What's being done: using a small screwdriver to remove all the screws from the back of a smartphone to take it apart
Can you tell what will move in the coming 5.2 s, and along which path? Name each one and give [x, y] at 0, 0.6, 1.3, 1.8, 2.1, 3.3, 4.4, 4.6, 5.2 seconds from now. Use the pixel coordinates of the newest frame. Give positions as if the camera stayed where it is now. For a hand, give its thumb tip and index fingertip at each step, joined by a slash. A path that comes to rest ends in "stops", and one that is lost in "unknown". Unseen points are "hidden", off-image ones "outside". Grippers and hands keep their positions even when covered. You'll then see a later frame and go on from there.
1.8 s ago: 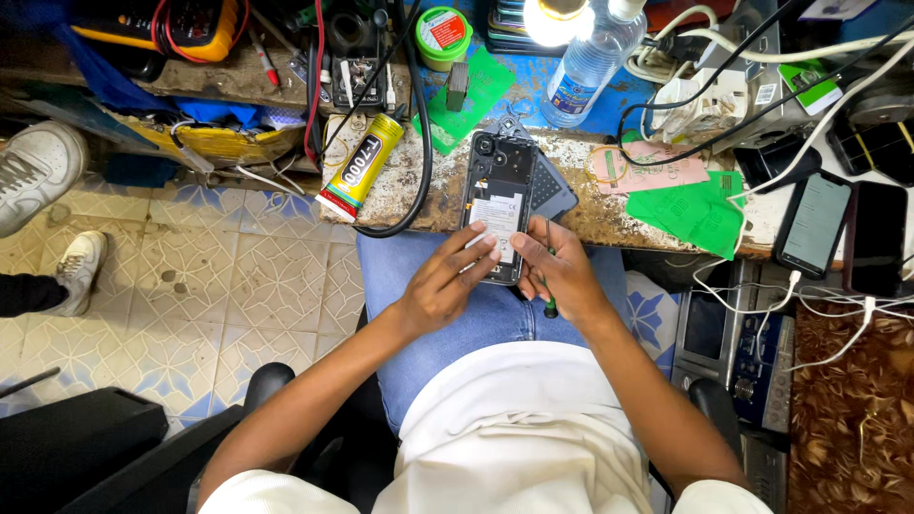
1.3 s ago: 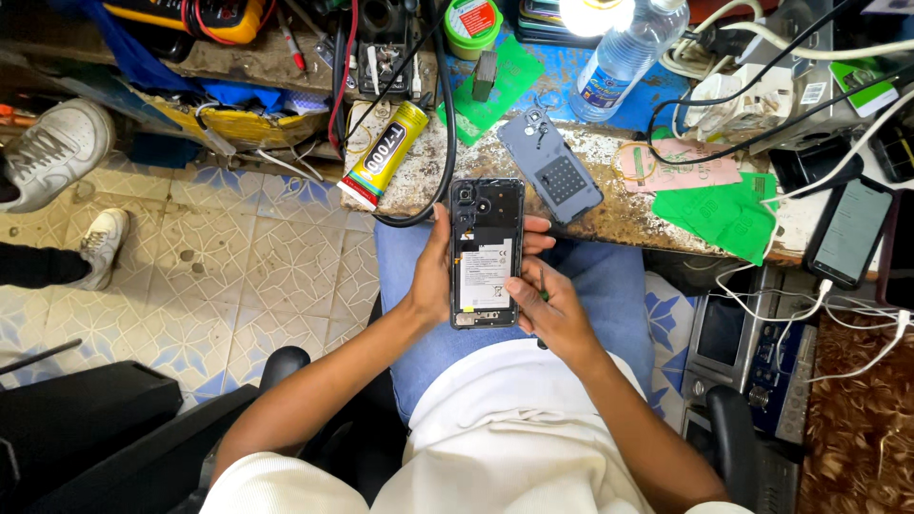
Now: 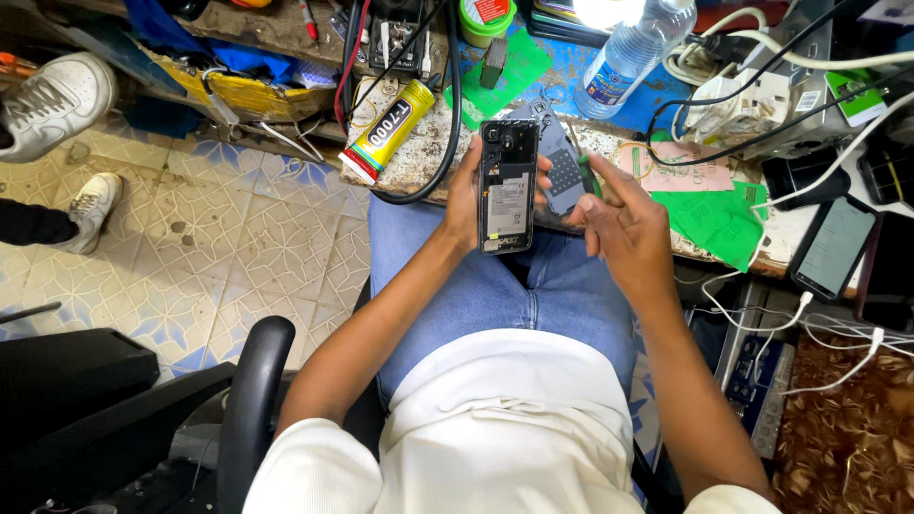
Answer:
black smartphone with exposed battery: [507, 187] [528, 192] [526, 192] [531, 202] [535, 214] [542, 226] [536, 231] [542, 230] [541, 222]
small green-handled screwdriver: [590, 177] [562, 183] [557, 185] [567, 192] [559, 201] [575, 205] [629, 179] [619, 184] [623, 188]
left hand: [476, 139]/[548, 161] [495, 142]/[561, 151] [492, 142]/[560, 152] [487, 142]/[574, 159] [503, 165]/[553, 139] [512, 174]/[562, 155] [491, 178]/[578, 191] [503, 163]/[585, 172] [508, 177]/[566, 171]
right hand: [586, 199]/[587, 160] [577, 189]/[570, 182] [576, 186]/[567, 182] [564, 203]/[578, 152] [575, 220]/[574, 204] [585, 215]/[582, 193] [653, 195]/[648, 187] [640, 197]/[635, 189] [641, 201]/[636, 194]

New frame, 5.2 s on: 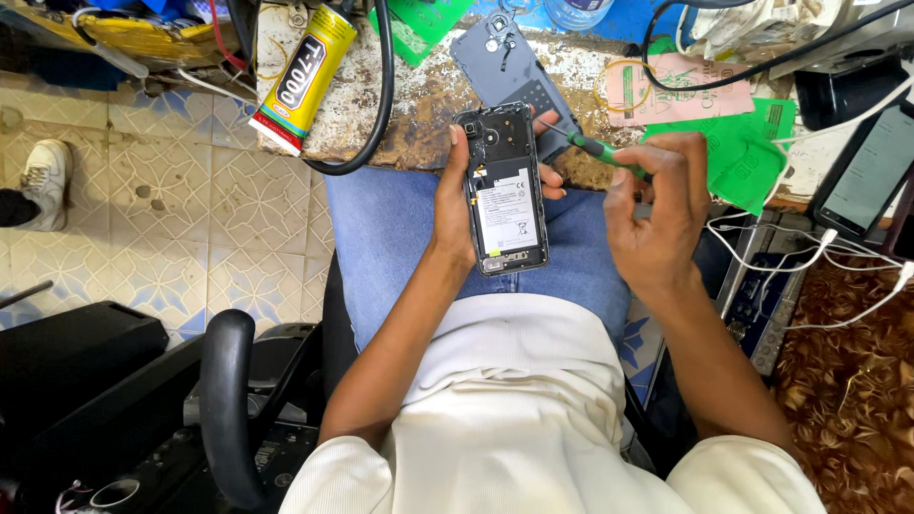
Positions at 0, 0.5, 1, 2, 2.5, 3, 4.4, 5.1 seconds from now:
black smartphone with exposed battery: [504, 188] [507, 200] [507, 201] [528, 219] [521, 216] [514, 209] stops
small green-handled screwdriver: [597, 150] [561, 194] [558, 210] [549, 211] [551, 212] [551, 207] [557, 208] [587, 160]
left hand: [456, 137]/[533, 116] [445, 146]/[534, 107] [467, 159]/[526, 107] [481, 163]/[555, 130] [474, 159]/[548, 129] [463, 153]/[538, 119] [469, 156]/[539, 121] [454, 150]/[557, 132]
right hand: [620, 166]/[614, 158] [608, 212]/[590, 198] [580, 230]/[573, 214] [605, 240]/[569, 221] [585, 234]/[571, 211] [583, 222]/[580, 212] [591, 227]/[587, 219] [614, 179]/[605, 162]

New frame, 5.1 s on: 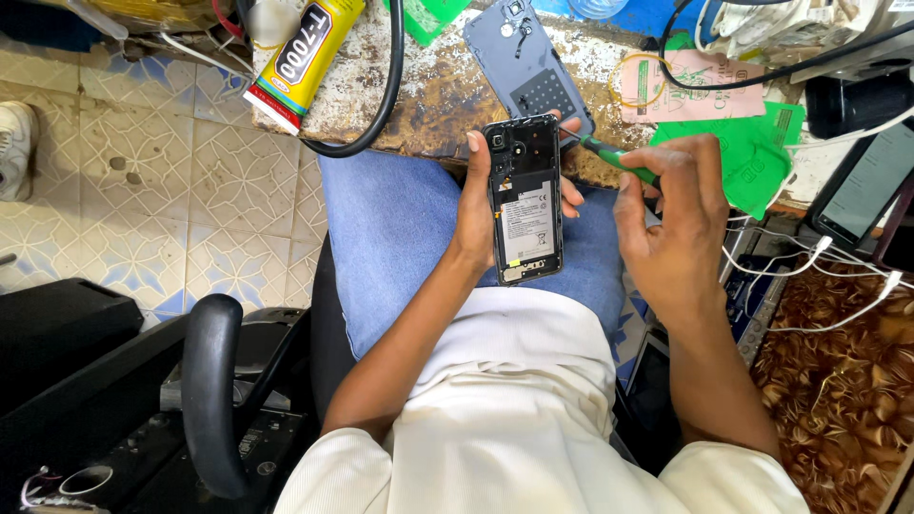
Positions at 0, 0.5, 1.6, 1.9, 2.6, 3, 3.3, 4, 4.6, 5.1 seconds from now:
small green-handled screwdriver: [610, 156] [613, 192] [604, 209] [605, 213] [586, 199] [599, 199] [603, 188] [618, 164] [618, 192] [600, 196]
left hand: [469, 137]/[574, 124] [465, 142]/[561, 111] [476, 167]/[565, 123] [471, 157]/[558, 122] [469, 153]/[558, 124] [468, 150]/[558, 124] [460, 147]/[554, 122] [459, 140]/[551, 110] [466, 159]/[554, 116] [474, 157]/[555, 117]
right hand: [636, 177]/[629, 159] [641, 208]/[643, 200] [629, 226]/[631, 211] [601, 243]/[615, 204] [624, 224]/[610, 195] [614, 214]/[620, 189] [634, 208]/[633, 200] [635, 183]/[635, 171] [646, 199]/[643, 191] [622, 226]/[613, 206]

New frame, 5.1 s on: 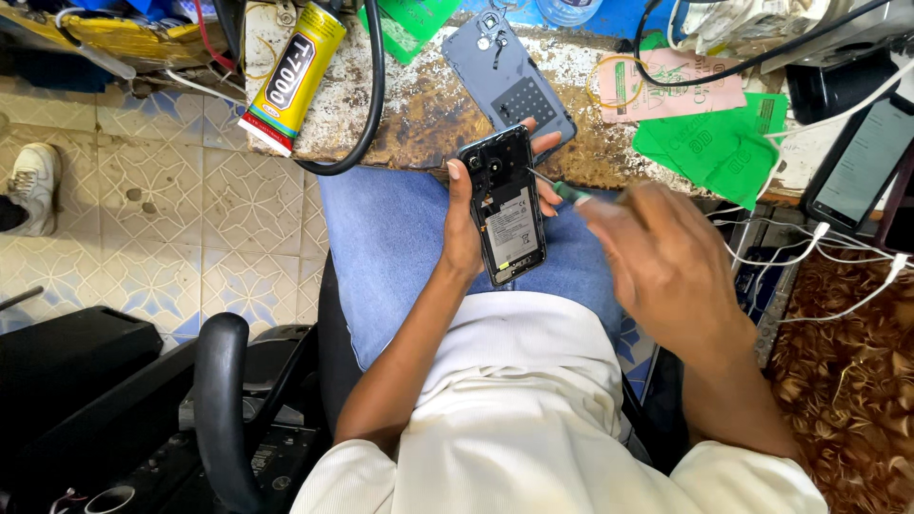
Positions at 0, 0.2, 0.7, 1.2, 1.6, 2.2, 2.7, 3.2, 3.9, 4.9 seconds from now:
small green-handled screwdriver: [574, 196] [584, 199] [583, 182] [582, 190] [584, 191] [592, 157] [601, 184] [612, 187] [596, 193] [581, 167]
left hand: [451, 166]/[531, 123] [449, 160]/[533, 123] [447, 160]/[527, 123] [446, 158]/[531, 122] [443, 155]/[527, 122] [441, 147]/[537, 117] [437, 148]/[537, 116] [445, 154]/[544, 123] [463, 164]/[544, 123] [449, 149]/[537, 121]
right hand: [597, 224]/[587, 205] [592, 226]/[597, 182] [583, 214]/[601, 167] [605, 206]/[594, 172] [600, 196]/[600, 180] [611, 175]/[606, 168] [622, 198]/[620, 190] [644, 204]/[648, 196] [613, 214]/[584, 202] [616, 190]/[602, 168]

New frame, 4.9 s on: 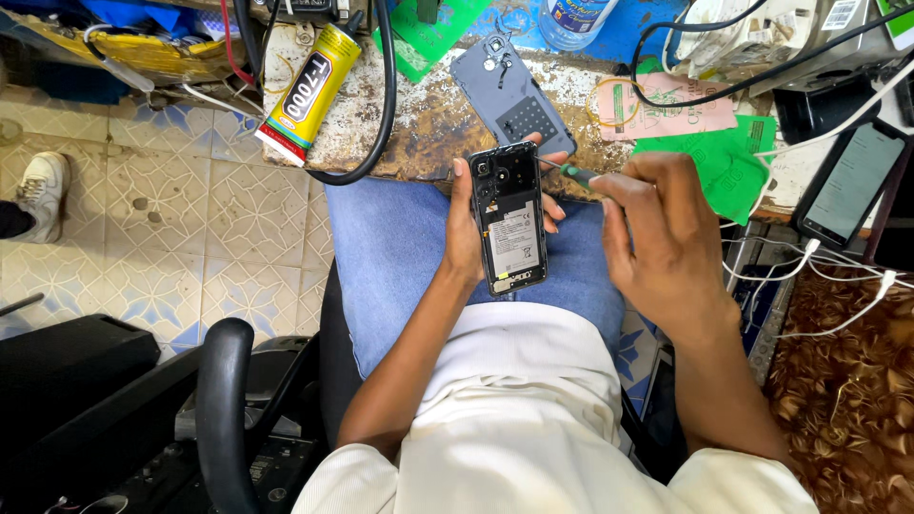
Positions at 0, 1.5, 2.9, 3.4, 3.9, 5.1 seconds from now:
small green-handled screwdriver: [581, 177] [592, 181] [593, 188] [586, 186] [579, 183] [603, 168]
left hand: [456, 161]/[539, 136] [453, 159]/[537, 136] [477, 166]/[549, 141] [469, 167]/[547, 152] [466, 164]/[545, 151] [463, 160]/[544, 147]
right hand: [614, 199]/[601, 179] [616, 196]/[611, 179] [591, 213]/[600, 161] [612, 197]/[612, 191] [599, 192]/[605, 188] [631, 181]/[631, 174]

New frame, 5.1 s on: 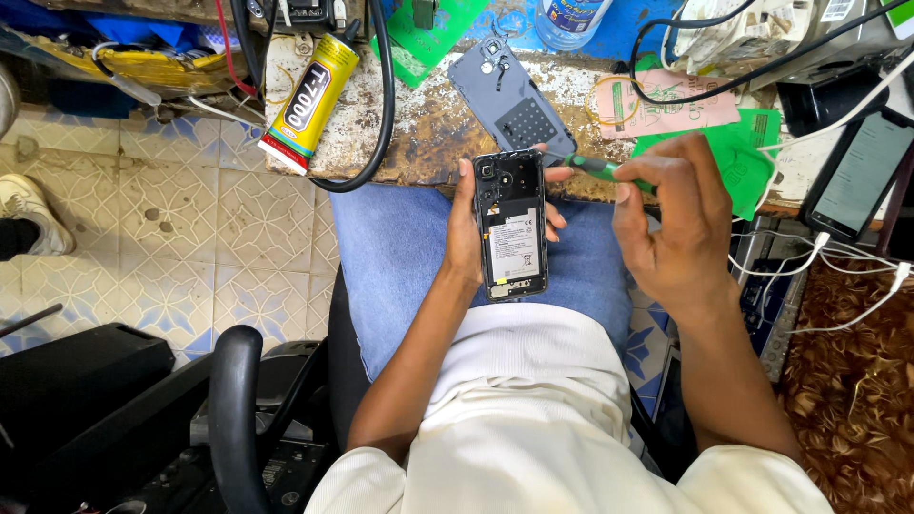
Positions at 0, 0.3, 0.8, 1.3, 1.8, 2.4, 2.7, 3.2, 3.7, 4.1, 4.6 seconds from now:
black smartphone with exposed battery: [510, 226] [510, 216] [512, 214] [530, 238] [537, 248] [533, 254] [532, 254] [534, 252] [525, 255] [518, 245] [520, 245]
small green-handled screwdriver: [600, 168] [590, 152] [609, 166] hidden hidden [574, 204] [581, 200] [592, 194] [701, 150] [646, 145] [646, 139]
left hand: [462, 163]/[544, 147] [455, 158]/[541, 133] [457, 152]/[542, 126] [493, 182]/[556, 177] [513, 186]/[576, 202] [524, 190]/[584, 223] [519, 186]/[586, 226] [528, 185]/[586, 234] [500, 186]/[576, 210] [482, 175]/[565, 172] [485, 177]/[568, 174]
right hand: [629, 181]/[628, 174] [609, 165]/[602, 158] [620, 184]/[615, 177] [540, 185]/[539, 158] [549, 175]/[552, 174] [553, 181]/[557, 178] [560, 176]/[562, 173] [573, 168]/[574, 164] [684, 123]/[688, 117] [642, 122]/[637, 109] [604, 121]/[631, 139]

